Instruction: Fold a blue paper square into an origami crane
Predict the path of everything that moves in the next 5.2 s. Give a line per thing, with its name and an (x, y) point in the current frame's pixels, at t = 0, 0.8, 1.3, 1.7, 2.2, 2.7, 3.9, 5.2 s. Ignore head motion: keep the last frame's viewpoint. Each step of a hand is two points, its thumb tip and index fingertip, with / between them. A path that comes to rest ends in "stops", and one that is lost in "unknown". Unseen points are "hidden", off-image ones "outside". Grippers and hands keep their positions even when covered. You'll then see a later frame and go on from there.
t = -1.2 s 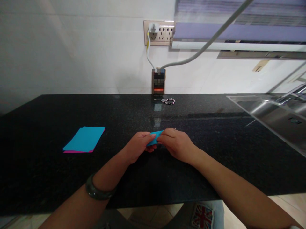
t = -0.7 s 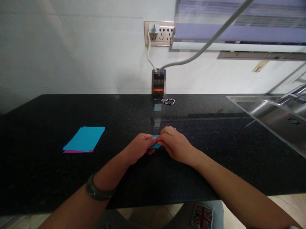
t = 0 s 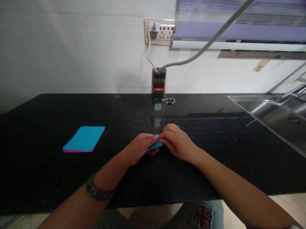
folded blue origami paper: (155, 142) (159, 131) (159, 132) (159, 131) (159, 131) (159, 133) (160, 141) (159, 137)
left hand: (160, 137)/(161, 145) (162, 139)/(161, 142) (163, 141)/(161, 144) (162, 140)/(161, 144) (159, 135)/(158, 142) (155, 129)/(156, 131) (160, 139)/(160, 137) (159, 137)/(158, 136)
right hand: (162, 140)/(160, 140) (162, 134)/(165, 139) (162, 132)/(167, 138) (162, 133)/(165, 137) (169, 125)/(167, 131) (165, 134)/(162, 135) (167, 139)/(161, 140) (162, 138)/(160, 138)

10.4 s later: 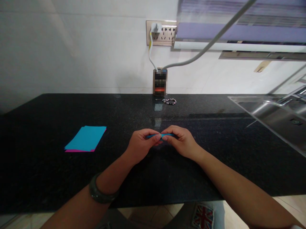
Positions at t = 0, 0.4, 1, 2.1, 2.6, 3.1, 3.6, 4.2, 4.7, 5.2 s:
folded blue origami paper: (161, 137) (162, 138) (162, 140) (162, 137) (163, 135) (164, 136) (162, 129) (159, 134) stops
right hand: (164, 138)/(162, 136) (165, 136)/(162, 137) (165, 137)/(162, 140) (166, 134)/(163, 138) (163, 138)/(163, 133) (162, 139)/(162, 137) (168, 129)/(166, 132) (163, 135)/(162, 136) stops

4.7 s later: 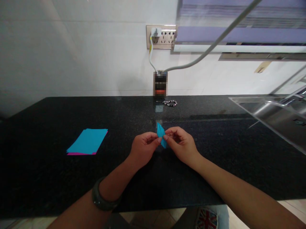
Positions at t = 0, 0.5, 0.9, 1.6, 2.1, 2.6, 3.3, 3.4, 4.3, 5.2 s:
left hand: (163, 140)/(164, 139) (163, 140)/(164, 140) (162, 139)/(162, 142) (161, 140)/(163, 144) (159, 140)/(162, 145) (161, 140)/(163, 143) (161, 139)/(162, 138) (161, 138)/(163, 138) (161, 139)/(158, 135) (162, 140)/(163, 136)
right hand: (165, 138)/(166, 136) (166, 138)/(166, 137) (167, 138)/(166, 141) (165, 141)/(163, 142) (164, 141)/(162, 142) (165, 141)/(163, 142) stops

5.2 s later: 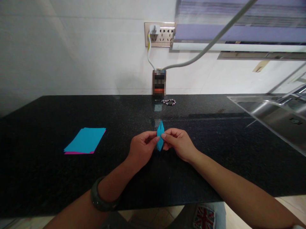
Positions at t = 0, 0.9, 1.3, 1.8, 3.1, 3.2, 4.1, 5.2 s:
right hand: (162, 135)/(163, 139) (162, 137)/(163, 139) (163, 139)/(163, 136) (164, 140)/(162, 139) (165, 138)/(163, 140) (164, 140)/(162, 141) (162, 138)/(167, 134) (163, 140)/(164, 145)

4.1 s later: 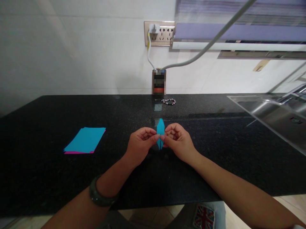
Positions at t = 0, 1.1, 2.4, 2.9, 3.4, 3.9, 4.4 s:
left hand: (160, 137)/(157, 135) (160, 137)/(161, 135) (161, 138)/(161, 140) (160, 137)/(161, 140) (162, 141)/(161, 143) (162, 141)/(162, 143) (166, 146)/(165, 149)
right hand: (162, 137)/(167, 133) (162, 140)/(164, 144) (162, 139)/(163, 140) (161, 138)/(161, 137) (161, 137)/(163, 139) (160, 139)/(162, 141) (159, 140)/(163, 143)

